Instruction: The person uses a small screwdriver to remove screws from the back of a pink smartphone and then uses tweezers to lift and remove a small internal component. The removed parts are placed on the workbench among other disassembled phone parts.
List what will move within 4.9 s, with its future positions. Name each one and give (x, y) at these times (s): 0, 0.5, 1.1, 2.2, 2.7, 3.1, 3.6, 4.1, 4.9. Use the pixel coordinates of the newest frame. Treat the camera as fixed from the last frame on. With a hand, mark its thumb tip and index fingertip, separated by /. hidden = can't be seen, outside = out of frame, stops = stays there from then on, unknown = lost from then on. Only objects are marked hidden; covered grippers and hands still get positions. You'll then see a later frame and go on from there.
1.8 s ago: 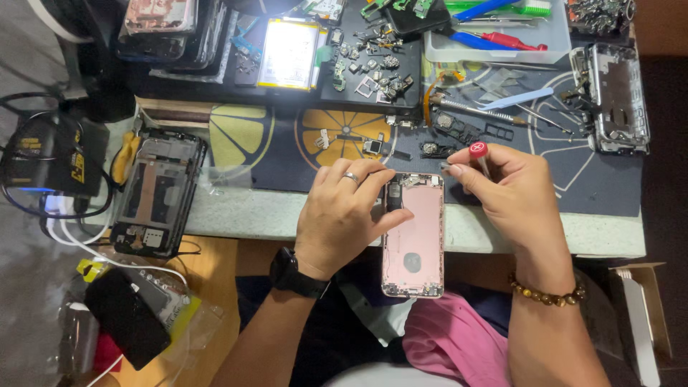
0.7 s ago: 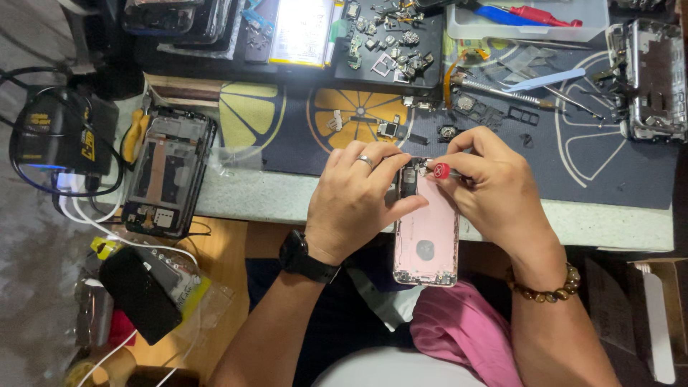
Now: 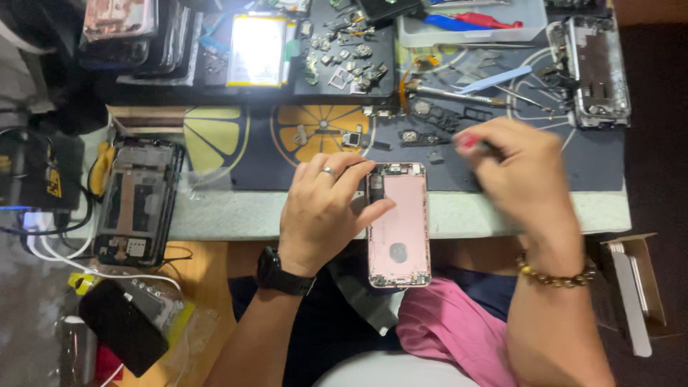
pink smartphone housing: (398, 225) (400, 223) (394, 229) (399, 228) (401, 227) (413, 224) (421, 212) stops
red-capped precision screwdriver: (478, 146) (646, 79) (414, 177) (461, 156) (457, 159) (455, 169) (448, 177) (444, 182) (438, 187)
left hand: (388, 204)/(369, 163) (384, 197)/(371, 165) (361, 190)/(366, 168) (388, 205)/(369, 169) (387, 205)/(371, 167) (394, 202)/(372, 172) (399, 193)/(373, 170) stops
right hand: (468, 143)/(462, 138) (611, 74)/(614, 67) (399, 179)/(402, 165) (440, 158)/(469, 129) (438, 158)/(463, 126) (444, 167)/(468, 157) (449, 182)/(463, 173) (444, 189)/(454, 178) (438, 193)/(445, 183)

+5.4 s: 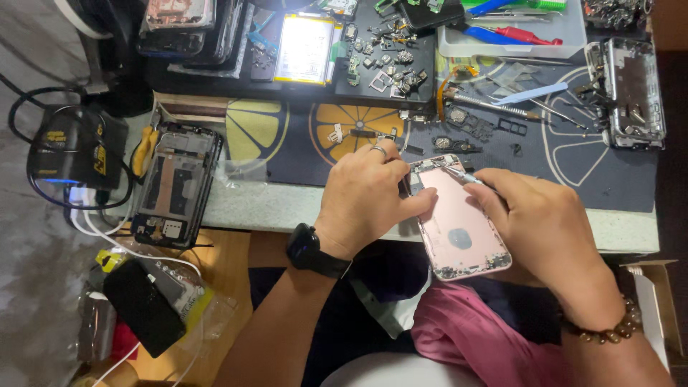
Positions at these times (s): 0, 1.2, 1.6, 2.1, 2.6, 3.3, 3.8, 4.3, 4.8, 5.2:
pink smartphone housing: (456, 217) (457, 191) (458, 194) (459, 192) (459, 193) (459, 194) (457, 195) (456, 195) (470, 212) (440, 227)
red-capped precision screwdriver: (476, 183) (463, 182) (463, 182) (467, 186) (462, 184) (463, 192) (457, 190) (459, 191) (505, 213) (504, 218)
left hand: (431, 198)/(404, 182) (444, 246)/(430, 172) (445, 247)/(431, 175) (446, 245)/(433, 174) (444, 243)/(435, 176) (443, 240)/(433, 177) (445, 238)/(429, 176) (444, 233)/(427, 177) (450, 221)/(428, 176) (430, 206)/(425, 174)
right hand: (470, 192)/(482, 179) (463, 186)/(465, 181) (462, 182)/(464, 176) (455, 189)/(468, 177) (456, 187)/(464, 178) (459, 192)/(462, 183) (458, 192)/(460, 183) (458, 194)/(462, 182) (509, 213)/(506, 202) (505, 224)/(506, 213)

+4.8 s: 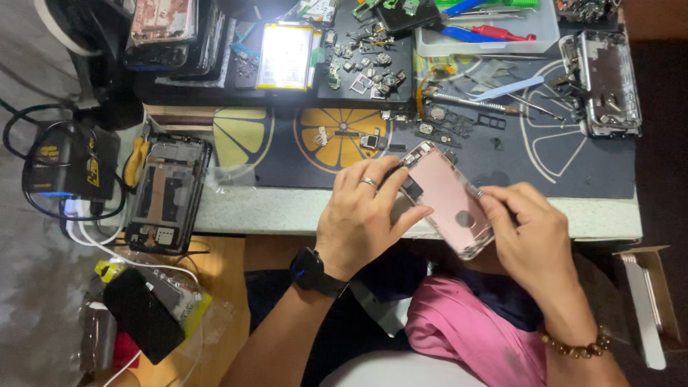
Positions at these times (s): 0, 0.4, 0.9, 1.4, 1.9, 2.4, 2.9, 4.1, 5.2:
pink smartphone housing: (447, 200) (419, 214) stops
red-capped precision screwdriver: (485, 200) (484, 205) (451, 199) (450, 195) (447, 197) (466, 193) (458, 142) (446, 131) (429, 147)
left hand: (428, 210)/(405, 167) (410, 196)/(403, 166) (402, 192)/(397, 181) (408, 192)/(400, 181) (413, 190)/(402, 172) (410, 184)/(403, 169) stops
right hand: (488, 199)/(486, 189) (486, 211)/(486, 199) (453, 200)/(453, 189) (455, 200)/(456, 189) (450, 206)/(453, 190) (463, 199)/(461, 185) (458, 148)/(457, 130) (443, 141)/(442, 126) (430, 139)/(431, 128)

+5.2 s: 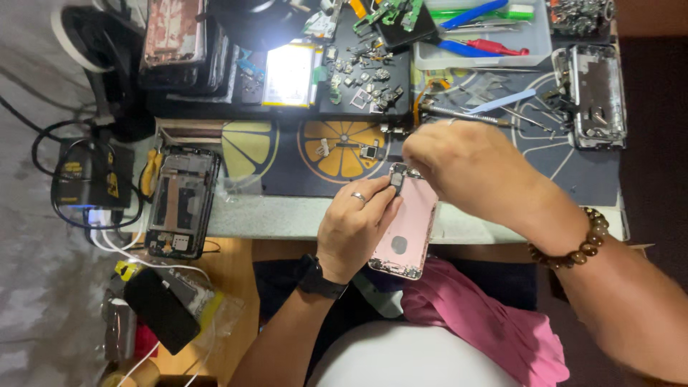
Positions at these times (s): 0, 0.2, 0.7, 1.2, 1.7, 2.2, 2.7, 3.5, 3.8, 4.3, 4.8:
pink smartphone housing: (406, 221) (406, 223) (407, 219) (409, 219) (418, 218) (420, 216) (424, 216) (419, 218) stops
red-capped precision screwdriver: (416, 172) (413, 169) (414, 166) (414, 162) (421, 167) (467, 185) (464, 200) (448, 170) (429, 167) (387, 172) hidden
left hand: (397, 201)/(391, 188) (399, 200)/(394, 189) (402, 200)/(395, 191) (396, 200)/(395, 188) (398, 205)/(400, 191) (406, 194)/(404, 187) (425, 151)/(424, 148) (393, 198)/(384, 190) (396, 204)/(383, 191) (396, 204)/(386, 189) (398, 203)/(390, 186)
right hand: (417, 164)/(418, 154) (417, 167)/(425, 163) (412, 168)/(411, 161) (424, 168)/(419, 154) (428, 170)/(419, 156) (469, 190)/(469, 185) (465, 204)/(466, 196) (444, 176)/(446, 162) (418, 170)/(421, 157) (394, 167)/(403, 163) (391, 166)/(385, 163)

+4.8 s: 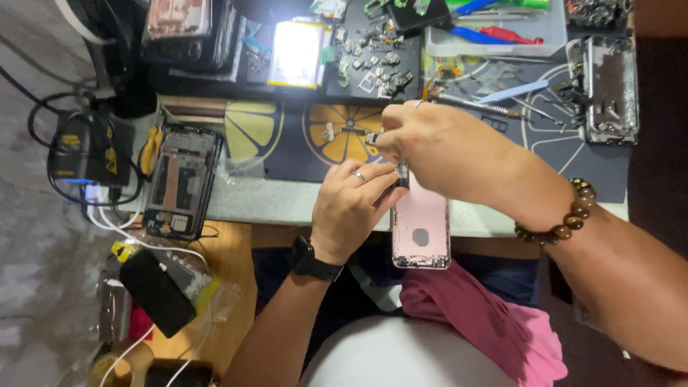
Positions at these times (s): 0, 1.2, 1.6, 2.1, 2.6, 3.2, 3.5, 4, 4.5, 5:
red-capped precision screwdriver: hidden hidden (407, 151) (468, 183) (487, 199) (477, 200) (459, 202) (455, 202) (455, 201) (457, 196)
left hand: (403, 193)/(396, 176) (403, 191)/(396, 175) (405, 191)/(396, 175) (409, 189)/(405, 182) (452, 124)/(447, 124) (406, 194)/(404, 156) (406, 208)/(403, 134) (404, 197)/(393, 128) (406, 198)/(393, 133) (406, 195)/(396, 138)
right hand: (399, 153)/(393, 150) (403, 148)/(407, 139) (418, 154)/(415, 139) (466, 191)/(469, 183) (485, 202)/(490, 197) (474, 205)/(479, 195) (457, 208)/(458, 194) (457, 205)/(454, 195) (456, 206)/(457, 192) (459, 201)/(458, 186)

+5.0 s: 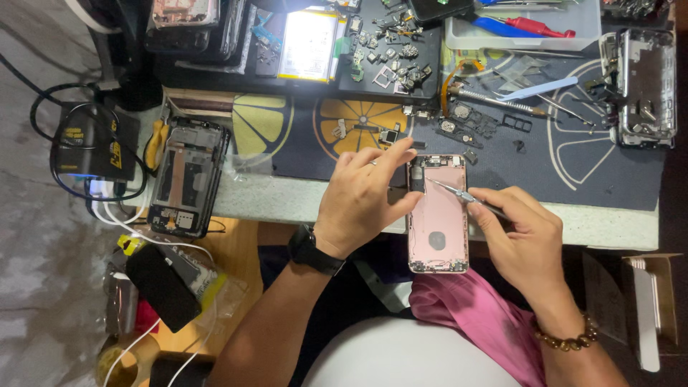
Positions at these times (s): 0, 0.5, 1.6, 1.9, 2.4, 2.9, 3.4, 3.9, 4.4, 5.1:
red-capped precision screwdriver: (472, 199) (460, 177) (436, 164) (425, 155) (419, 145) (412, 134) (415, 134) (426, 160) (496, 180) (533, 193)
left hand: (417, 197)/(409, 137) (417, 197)/(402, 128) (414, 196)/(401, 127) (415, 197)/(399, 127) (417, 196)/(402, 127) (419, 196)/(403, 128) (419, 195)/(405, 128) (416, 196)/(403, 130) (420, 190)/(421, 162) (459, 193)/(463, 174)
right hand: (474, 205)/(474, 188) (470, 189)/(466, 170) (477, 188)/(446, 165) (450, 172)/(444, 167) (426, 157)/(424, 145) (434, 164)/(425, 151) (435, 167)/(426, 149) (434, 173)/(428, 147) (492, 186)/(500, 176) (533, 196)/(545, 188)

